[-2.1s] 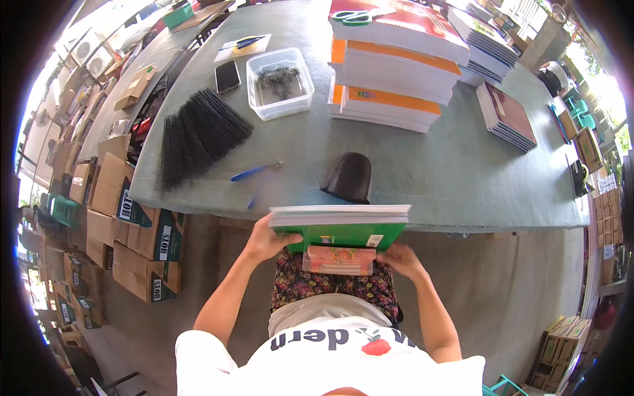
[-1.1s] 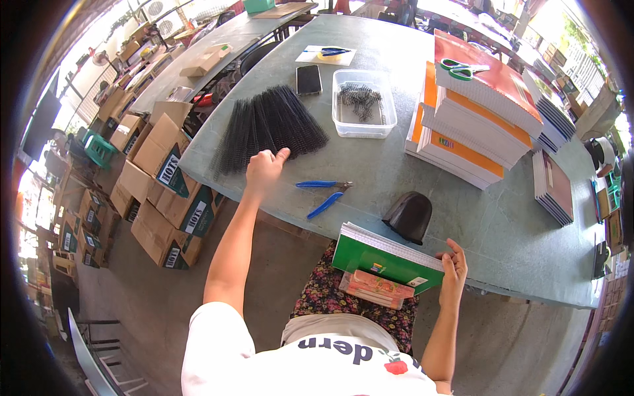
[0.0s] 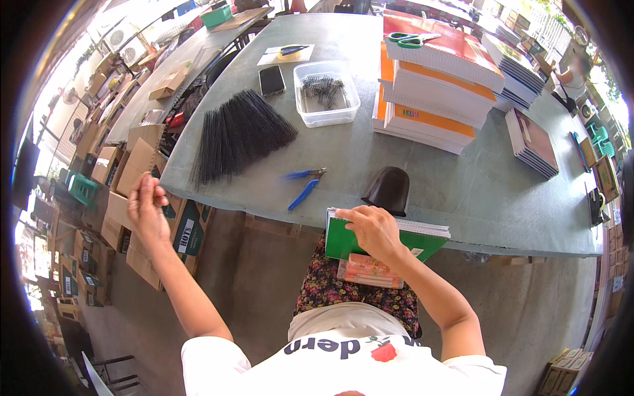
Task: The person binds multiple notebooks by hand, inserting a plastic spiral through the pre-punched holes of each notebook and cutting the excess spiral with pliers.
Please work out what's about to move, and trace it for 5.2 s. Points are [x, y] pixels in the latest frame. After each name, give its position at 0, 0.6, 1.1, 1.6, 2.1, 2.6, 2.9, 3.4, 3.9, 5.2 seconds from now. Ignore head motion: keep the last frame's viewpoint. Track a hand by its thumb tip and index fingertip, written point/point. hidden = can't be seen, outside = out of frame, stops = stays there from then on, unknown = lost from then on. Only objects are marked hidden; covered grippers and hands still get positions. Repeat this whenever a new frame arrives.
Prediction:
black rounded rubber pad: [387, 190] [387, 190] [387, 190] [387, 190] [387, 190] [387, 190] [387, 190] [387, 190] [387, 190] [314, 239]
black plastic spiral: [155, 170] [293, 216] [321, 222] [322, 225] [284, 246] [314, 235] [315, 234] [312, 227] [303, 216] hidden
left hand: [144, 179]/[148, 175] [296, 216]/[301, 215] [337, 236]/[332, 237] [337, 234]/[333, 235] [306, 223]/[299, 215] [318, 230]/[319, 220] [325, 230]/[322, 225] [315, 218]/[313, 211] [305, 214]/[306, 209] [302, 228]/[306, 216]
right hand: [348, 232]/[341, 212] [358, 246]/[345, 227] [355, 259]/[345, 244] [352, 261]/[344, 241] [347, 246]/[347, 235] [341, 226]/[337, 218] [342, 226]/[336, 219] [341, 228]/[336, 220] [332, 227]/[337, 222] [359, 229]/[361, 225]

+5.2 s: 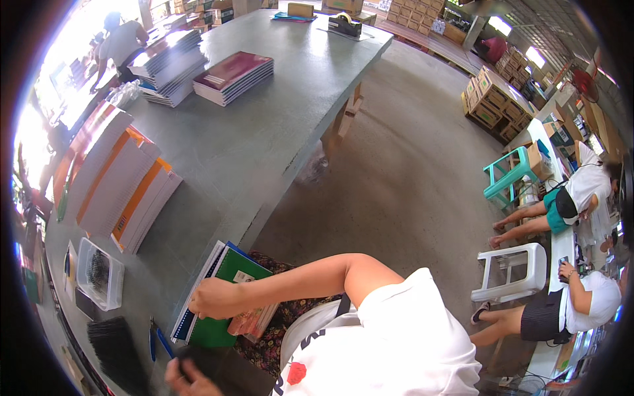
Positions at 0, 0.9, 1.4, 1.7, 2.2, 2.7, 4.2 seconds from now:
green notebook: [228, 297] [226, 308] [229, 302] [225, 299] [224, 307] [222, 306] [219, 312]
black rounded rubber pad: [201, 360] [173, 348] [174, 353] [160, 362] [200, 340] [161, 313] [228, 353]
black plastic spiral: hidden hidden hidden hidden [164, 363] [190, 381] [183, 350]
left hand: [192, 362]/[182, 356] [169, 351]/[153, 355] [186, 346]/[175, 343] [148, 371]/[139, 372] [194, 340]/[183, 337] [216, 340]/[203, 337] [219, 352]/[211, 347]
right hand: [206, 317]/[203, 313] [205, 319]/[201, 315] [208, 323]/[199, 319] [223, 311]/[212, 299] [222, 318]/[208, 309] [225, 335]/[210, 328] [232, 285]/[227, 278]

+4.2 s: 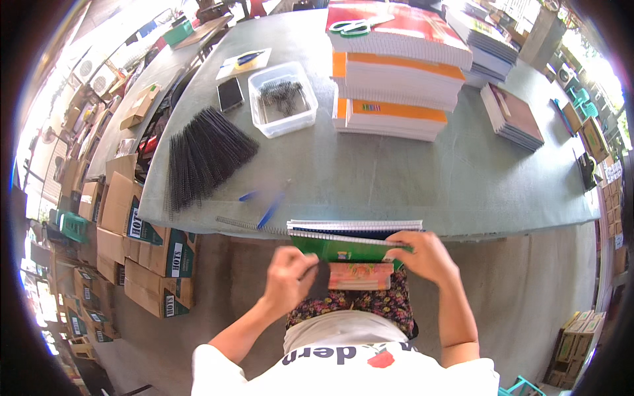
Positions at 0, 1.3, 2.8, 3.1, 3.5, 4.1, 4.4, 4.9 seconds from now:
blue-handled cutting pliers: [267, 202] [267, 202] [267, 202] [267, 202] [267, 202] [267, 202] [267, 202] [253, 200]
black rounded rubber pad: [317, 279] [332, 262] [395, 274] [341, 175] [352, 187] stops
black plastic spiral: [287, 233] [333, 236] [389, 243] [379, 241] [373, 240] [364, 239] [372, 244] [358, 234]
left hand: [310, 269]/[313, 261] [325, 248]/[335, 240] [405, 265]/[412, 264] [345, 161]/[355, 149] [399, 248]/[405, 237] [406, 251]/[408, 243] [302, 207]/[300, 170] [251, 209]/[252, 198]
right hand: [390, 252]/[391, 241] [394, 243]/[391, 237] [428, 232]/[403, 235] [397, 241]/[392, 233] [399, 250]/[397, 244] [401, 250]/[402, 244] [392, 255]/[391, 232] [297, 233]/[297, 231]

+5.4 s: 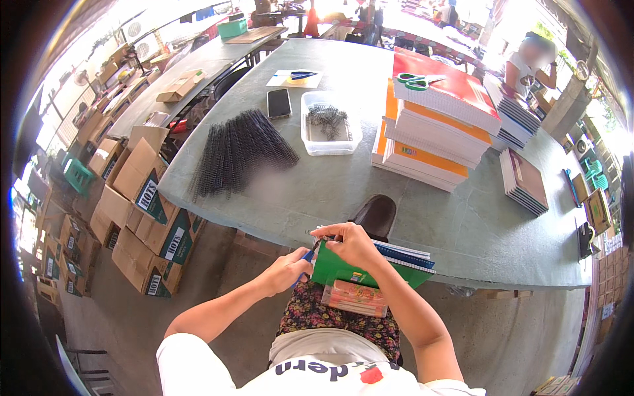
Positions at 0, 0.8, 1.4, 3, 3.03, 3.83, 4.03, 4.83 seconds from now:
green notebook: [369, 270] [371, 271] [367, 278] [487, 235] stops
dark blue notebook: [388, 254] [388, 254] [388, 254] [369, 268] stops
blue-handled cutting pliers: [309, 255] [310, 259] [317, 114] [311, 197] stops
black plastic spiral: [371, 254] [375, 260] [370, 274] [466, 229] stops
black plastic spiral: hidden hidden hidden hidden hidden [283, 286] [288, 262] [292, 246]
left hand: [307, 266]/[312, 264] [312, 269]/[310, 271] [329, 127]/[319, 130] [220, 160]/[214, 163] [217, 158]/[212, 161] [306, 288]/[310, 252] [305, 258]/[304, 250] [301, 250]/[299, 244]
right hand: [326, 247]/[314, 234] [328, 247]/[332, 243] [368, 283]/[369, 270] [337, 254]/[330, 244] [339, 255]/[331, 245] [328, 253]/[328, 247] [329, 252]/[328, 245] [323, 251]/[324, 246]

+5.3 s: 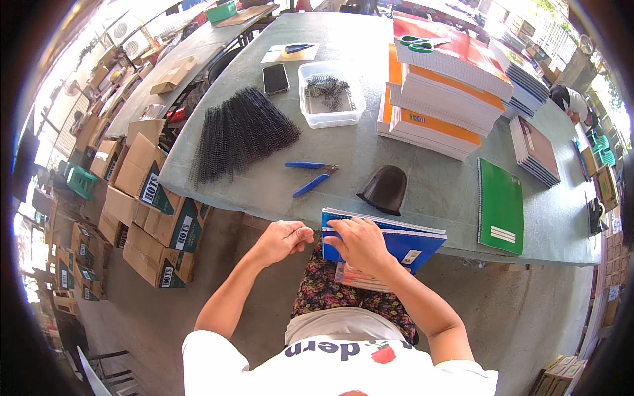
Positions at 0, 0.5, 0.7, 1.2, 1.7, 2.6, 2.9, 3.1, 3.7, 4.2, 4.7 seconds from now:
black rounded rubber pad: [384, 189] [384, 189] [384, 189] [384, 189] [323, 238] [342, 265] [337, 237] [354, 267] [355, 223] [376, 225] [390, 224]
black plastic spiral: [309, 232] [302, 228] [311, 228] [310, 223] [303, 223] [307, 223] [321, 220] [339, 233] [390, 233] [409, 237] [421, 232]
left hand: [311, 233]/[308, 240] [318, 226]/[312, 226] [308, 227]/[307, 237] [362, 180]/[354, 168] [304, 240]/[303, 222] [329, 253]/[340, 242] [332, 241]/[341, 228] [347, 257]/[359, 246] [359, 232]/[370, 219] [381, 235]/[392, 223] [397, 245]/[413, 235]
right hand: [329, 235]/[331, 225] [332, 233]/[332, 221] [329, 231]/[329, 223] [330, 228]/[334, 223] [357, 243]/[362, 237] [395, 246]/[396, 242] [395, 245]/[397, 241] [395, 244]/[396, 240] [409, 249]/[411, 244] [424, 247]/[417, 243] [432, 239]/[413, 239]

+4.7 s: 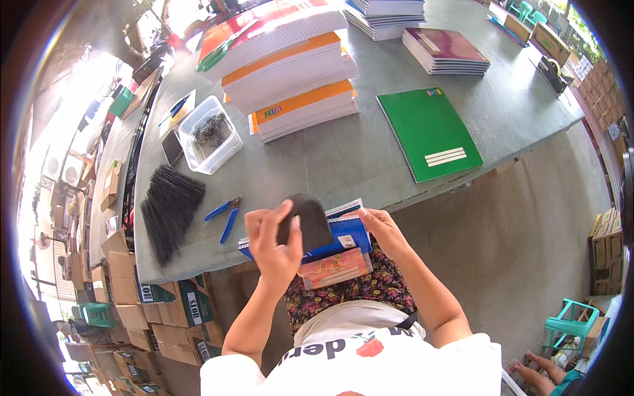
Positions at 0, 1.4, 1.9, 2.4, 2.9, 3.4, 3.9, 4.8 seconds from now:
dark blue notebook: [317, 241] [300, 246] [301, 247] [302, 249] [309, 243] [310, 243] [312, 242] [354, 186]
blue-handled cutting pliers: [227, 213] [227, 213] [227, 213] [232, 217] [250, 262] [251, 263] [250, 264] [200, 180]
black rounded rubber pad: [305, 223] [278, 189] stops
black plastic spiral: [335, 215] [297, 235] [297, 236] [297, 237] [300, 227] [303, 226] [304, 227] [393, 148]
left hand: [319, 240]/[325, 224] [358, 231]/[358, 227] [357, 235]/[355, 225] [234, 238]/[227, 208] [252, 276]/[257, 265] [254, 271]/[258, 272] [255, 282]/[258, 278] [205, 184]/[199, 186]
right hand: [357, 213]/[343, 221] [350, 233]/[356, 236] [352, 235]/[354, 234] [276, 261]/[270, 241] [252, 247]/[240, 241] [257, 247]/[250, 241] [259, 248]/[258, 242] [401, 175]/[399, 162]

